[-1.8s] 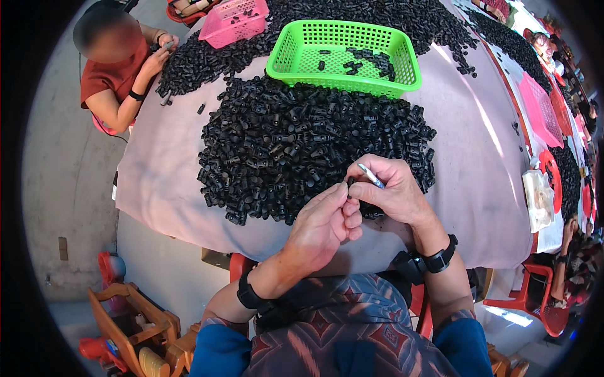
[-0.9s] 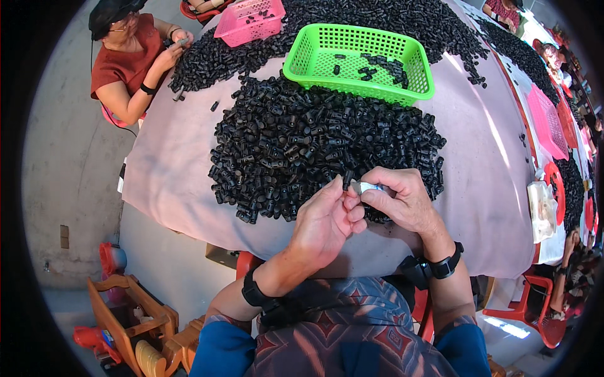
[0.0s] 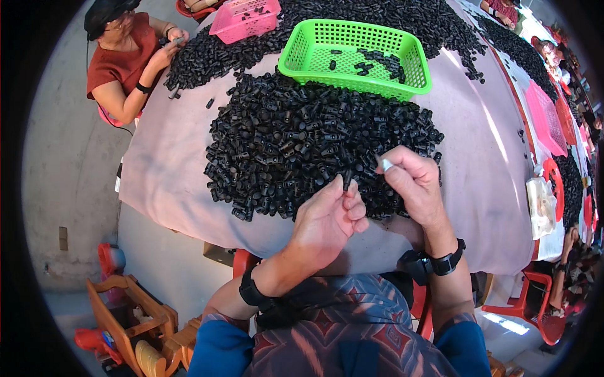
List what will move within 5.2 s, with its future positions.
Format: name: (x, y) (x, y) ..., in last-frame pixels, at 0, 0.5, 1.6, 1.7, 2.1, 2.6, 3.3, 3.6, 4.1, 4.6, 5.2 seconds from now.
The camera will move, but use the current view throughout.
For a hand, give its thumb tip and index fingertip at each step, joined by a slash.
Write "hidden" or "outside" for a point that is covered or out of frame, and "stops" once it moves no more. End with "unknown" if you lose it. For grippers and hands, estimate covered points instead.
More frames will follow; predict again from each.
small knife with white and blue handle: (385, 165) (365, 186) (378, 168) (371, 173) (375, 175) (420, 57) (387, 149) (398, 158) (383, 178) (382, 177) (387, 163)
small black plastic part: hidden hidden hidden hidden hidden hidden hidden hidden (368, 185) (366, 183) (356, 176)
left hand: (339, 178)/(353, 195) (334, 176)/(347, 191) (343, 180)/(355, 194) (347, 181)/(357, 192) (350, 185)/(358, 199) (348, 181)/(359, 198) (353, 184)/(354, 191) (353, 183)/(356, 188) (358, 183)/(364, 194) (352, 181)/(361, 195) (345, 177)/(357, 187)
right hand: (381, 168)/(381, 169) (358, 193)/(362, 190) (366, 178)/(369, 177) (359, 185)/(360, 182) (358, 186)/(361, 186) (398, 64)/(410, 68) (385, 163)/(392, 154) (383, 175)/(392, 169) (366, 192)/(370, 181) (360, 193)/(363, 182) (373, 178)/(368, 166)

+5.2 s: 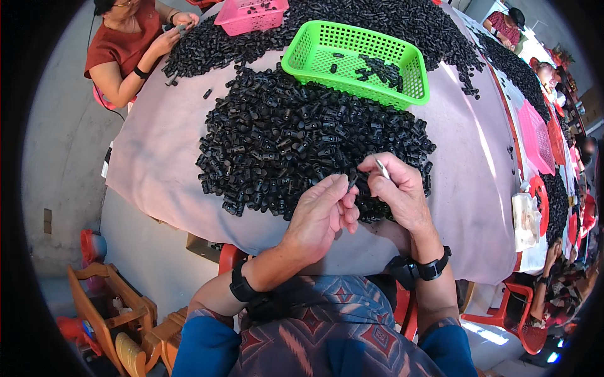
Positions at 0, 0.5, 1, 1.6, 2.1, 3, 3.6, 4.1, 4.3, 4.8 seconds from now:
small knife with white and blue handle: (382, 169) (358, 188) (361, 187) (371, 181) (364, 189) (365, 188) (372, 180) (365, 189) (366, 190) (386, 177)
small black plastic part: (352, 178) (342, 178) (344, 180) (344, 180) (347, 183) (347, 182) (347, 183) (347, 184) (348, 185) (356, 190)
left hand: (341, 178)/(352, 190) (330, 172)/(337, 185) (332, 174)/(342, 188) (333, 176)/(346, 189) (337, 177)/(346, 191) (337, 178)/(341, 190) (338, 179)/(349, 191) (337, 178)/(348, 194) (337, 180)/(349, 196) (347, 185)/(356, 204)
right hand: (368, 181)/(364, 169) (355, 196)/(357, 187) (356, 193)/(357, 187) (368, 187)/(368, 184) (358, 197)/(361, 191) (359, 195)/(363, 191) (367, 185)/(369, 183) (360, 196)/(363, 192) (361, 196)/(363, 192) (373, 185)/(374, 178)

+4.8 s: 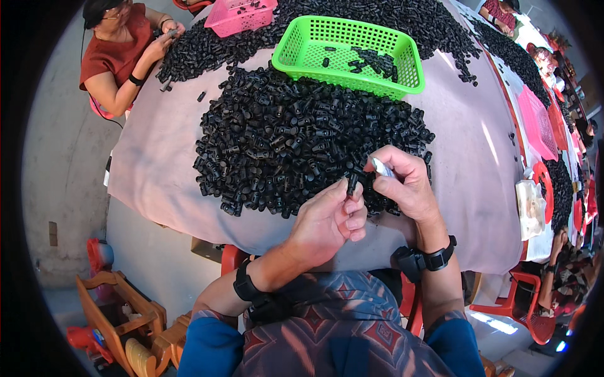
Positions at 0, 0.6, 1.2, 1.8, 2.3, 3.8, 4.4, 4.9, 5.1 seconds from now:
small knife with white and blue handle: (382, 169) (368, 173) (374, 172) (415, 60) (408, 158) (381, 172) (383, 173) (387, 170) (388, 167)
left hand: (343, 179)/(353, 198) (348, 182)/(355, 199) (352, 184)/(361, 199) (364, 195)/(364, 207) (348, 181)/(349, 194) (352, 183)/(360, 196) (350, 182)/(364, 196) (350, 182)/(363, 200) (353, 182)/(367, 196)
right hand: (370, 178)/(370, 171) (355, 183)/(357, 182) (361, 178)/(363, 184) (396, 65)/(409, 71) (399, 168)/(404, 164) (361, 186)/(360, 177) (363, 183)/(359, 178) (367, 178)/(362, 182) (368, 174)/(366, 180)

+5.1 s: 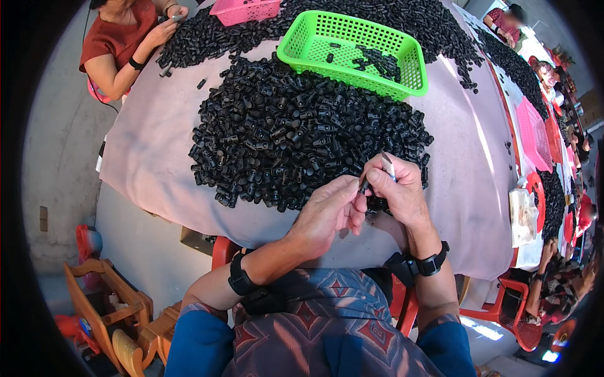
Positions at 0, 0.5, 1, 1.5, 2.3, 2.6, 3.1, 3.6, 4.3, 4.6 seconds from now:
small knife with white and blue handle: (388, 166) (383, 171) (383, 174) (382, 176) (385, 173) (383, 175) (380, 178) (381, 176) (365, 181) (363, 182)
small black plastic part: (363, 186) (363, 176) (361, 175) (360, 178) (360, 182) (361, 177) (362, 179) (362, 179) (345, 169) (345, 170)
left hand: (352, 179)/(366, 194) (355, 182)/(365, 193) (350, 178)/(362, 194) (349, 178)/(361, 195) (349, 179)/(361, 192) (346, 175)/(360, 182) (345, 175)/(358, 183) (352, 177)/(364, 184) (331, 164)/(344, 172) (333, 165)/(343, 173)
right hand: (368, 172)/(365, 177) (362, 178)/(363, 171) (362, 178)/(362, 173) (363, 181)/(361, 174) (364, 177)/(363, 174) (361, 183)/(363, 172) (358, 185)/(362, 172) (360, 183)/(363, 176) (358, 190)/(359, 179) (355, 191)/(356, 180)

